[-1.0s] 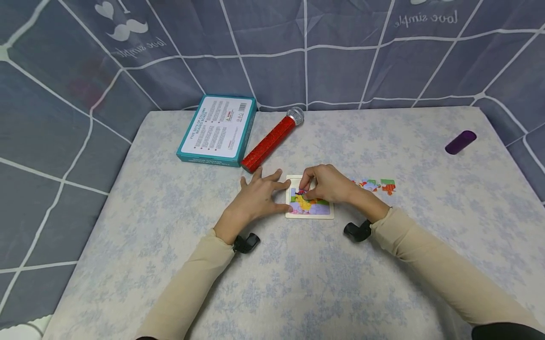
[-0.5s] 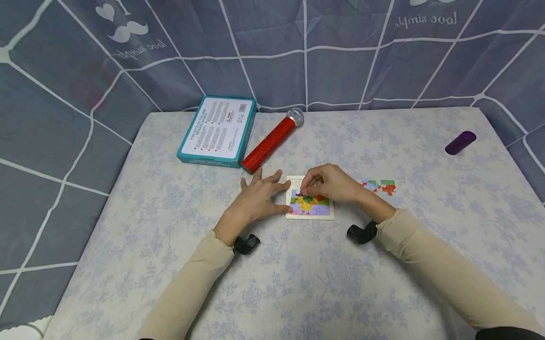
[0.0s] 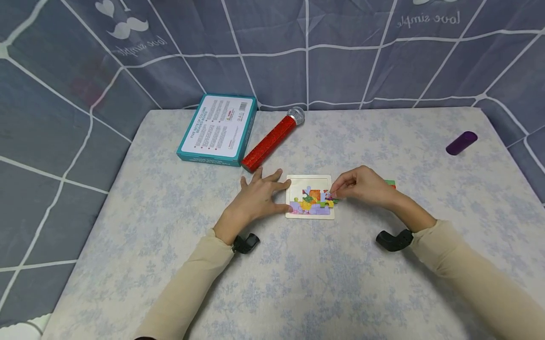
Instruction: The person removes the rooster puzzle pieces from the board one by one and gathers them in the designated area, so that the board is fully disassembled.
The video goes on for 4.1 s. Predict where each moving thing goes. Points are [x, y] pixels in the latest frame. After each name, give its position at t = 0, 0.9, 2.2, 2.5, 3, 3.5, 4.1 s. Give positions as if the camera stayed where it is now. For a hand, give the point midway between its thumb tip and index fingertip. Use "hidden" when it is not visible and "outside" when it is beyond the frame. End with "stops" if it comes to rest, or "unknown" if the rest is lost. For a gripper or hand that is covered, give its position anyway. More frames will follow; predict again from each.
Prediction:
purple-tail rooster puzzle piece: [327, 199] [356, 203] stops
right hand: [330, 195] [357, 200] [357, 197] [349, 189] [322, 188] [313, 193] [311, 195]

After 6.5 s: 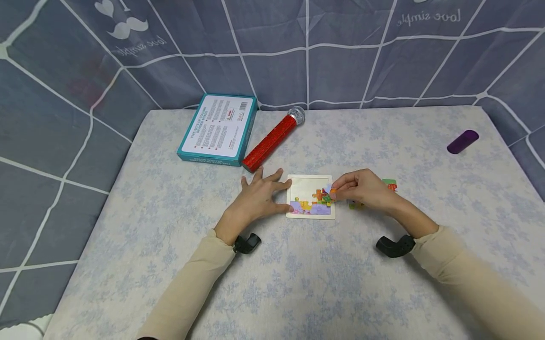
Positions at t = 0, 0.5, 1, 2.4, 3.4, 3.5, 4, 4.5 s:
green-wing rooster puzzle piece: [329, 195] [369, 203] [375, 203] stops
right hand: [330, 195] [372, 200] [377, 201] [359, 191] [319, 197] stops

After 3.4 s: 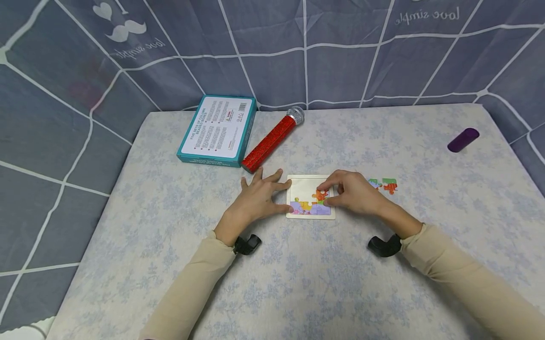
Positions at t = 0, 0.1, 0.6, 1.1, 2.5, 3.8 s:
orange-red rooster puzzle piece: [321, 196] [321, 196] [322, 195] [322, 195] [368, 198] [393, 203]
right hand: [319, 197] [319, 197] [319, 194] [318, 197] [369, 195] [394, 197]

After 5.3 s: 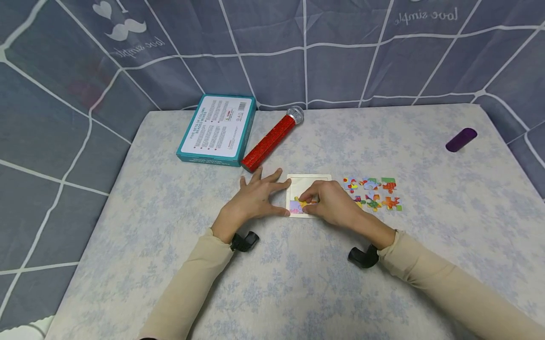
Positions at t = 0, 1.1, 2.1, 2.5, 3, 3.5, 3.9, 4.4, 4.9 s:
pink and lavender corner puzzle piece: [296, 206] [319, 214] [359, 223] [359, 223] [359, 224] hidden hidden hidden [360, 226]
right hand: [299, 205] [322, 210] [361, 220] [361, 220] [360, 216] [321, 207] stops

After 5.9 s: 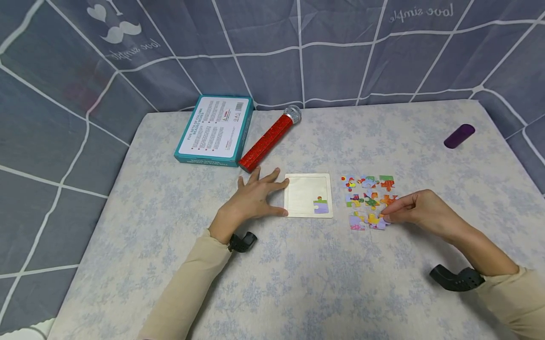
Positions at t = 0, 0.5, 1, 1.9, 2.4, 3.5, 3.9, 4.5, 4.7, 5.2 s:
green and lavender corner puzzle piece: [321, 206] [321, 206] [321, 206] [321, 206] [322, 206] [355, 212] [392, 218] [401, 221] [401, 221] hidden
right hand: [380, 217] [380, 217] [380, 217] [329, 198] [320, 199] [356, 203] [391, 206] [397, 210] [395, 211] unknown

